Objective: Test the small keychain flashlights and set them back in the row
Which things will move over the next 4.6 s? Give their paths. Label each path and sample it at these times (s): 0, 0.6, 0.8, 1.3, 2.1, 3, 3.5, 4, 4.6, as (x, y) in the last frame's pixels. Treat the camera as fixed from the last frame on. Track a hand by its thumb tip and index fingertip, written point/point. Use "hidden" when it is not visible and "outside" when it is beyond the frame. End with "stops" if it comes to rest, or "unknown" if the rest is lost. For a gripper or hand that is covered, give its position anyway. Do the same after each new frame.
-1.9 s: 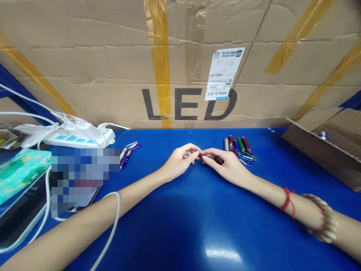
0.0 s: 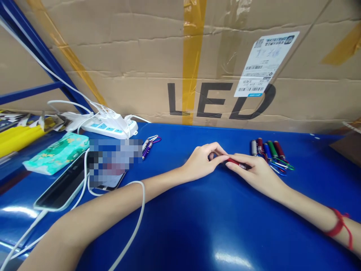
red keychain flashlight: (235, 162) (236, 164) (234, 163) (232, 165) (233, 167) (230, 167) (227, 163) (234, 148) (250, 147)
left hand: (230, 156)/(226, 158) (216, 141)/(223, 153) (217, 143)/(224, 154) (217, 143)/(222, 155) (217, 144)/(223, 157) (216, 143)/(223, 157) (216, 144)/(222, 156) (203, 151)/(204, 146) (160, 143)/(155, 141)
right hand: (226, 163)/(218, 161) (225, 165)/(219, 163) (224, 165)/(218, 162) (223, 167)/(217, 163) (222, 170)/(218, 167) (224, 168)/(215, 163) (224, 168)/(215, 159) (237, 155)/(230, 152) (236, 154)/(237, 146)

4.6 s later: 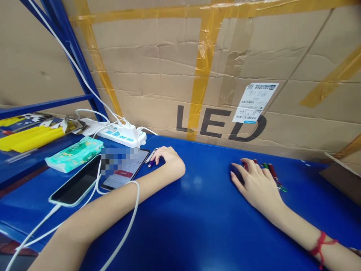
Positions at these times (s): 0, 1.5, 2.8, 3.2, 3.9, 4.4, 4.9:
purple keychain flashlight: (153, 161) (221, 173) (228, 179) (229, 181) (229, 180) (229, 179) (230, 177)
left hand: (167, 154)/(162, 152) (219, 175)/(219, 172) (223, 174)/(218, 175) (223, 177)/(214, 181) (223, 174)/(217, 179) (216, 157)/(218, 163) (217, 159)/(221, 169)
right hand: (234, 170)/(235, 164) (224, 179)/(220, 168) (224, 182)/(220, 177) (223, 185)/(220, 181) (224, 181)/(220, 180) stops

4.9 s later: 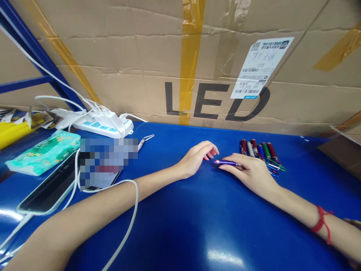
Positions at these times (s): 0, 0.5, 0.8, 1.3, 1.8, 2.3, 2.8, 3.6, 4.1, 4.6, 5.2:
purple keychain flashlight: (227, 163) (226, 161) (228, 165) (226, 162) (227, 167) (224, 167) (224, 150) (240, 147) (243, 149) stops
silver keychain flashlight: (140, 145) (140, 145) (140, 145) (140, 145) (140, 145) (140, 145) (140, 145) (137, 151) (145, 156) (218, 167) (209, 167)
left hand: (212, 145)/(217, 155) (211, 145)/(217, 155) (212, 144)/(217, 155) (211, 144)/(217, 155) (211, 144)/(216, 154) (209, 143)/(215, 153) (179, 141)/(178, 134) (172, 140)/(154, 137) (173, 140)/(158, 136) (217, 167)/(224, 160) (213, 145)/(215, 152)
right hand: (221, 166)/(218, 164) (223, 163)/(217, 159) (219, 168)/(218, 165) (222, 164)/(216, 161) (222, 168)/(218, 168) (227, 161)/(216, 167) (229, 157)/(224, 154) (225, 161)/(221, 157) (218, 186)/(210, 180) (221, 181)/(214, 179) (217, 175)/(210, 164)

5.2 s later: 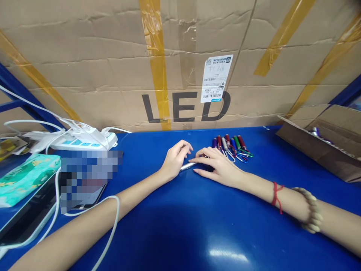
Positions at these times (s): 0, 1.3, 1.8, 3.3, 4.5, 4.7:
silver keychain flashlight: (188, 165) (201, 158) (203, 160) stops
left hand: (188, 145)/(191, 150) (197, 153)/(197, 153) (200, 155)/(199, 154) (191, 146)/(194, 151) stops
right hand: (196, 170)/(189, 163) (200, 161)/(194, 158) (199, 163)/(194, 164) (196, 166)/(195, 165) stops

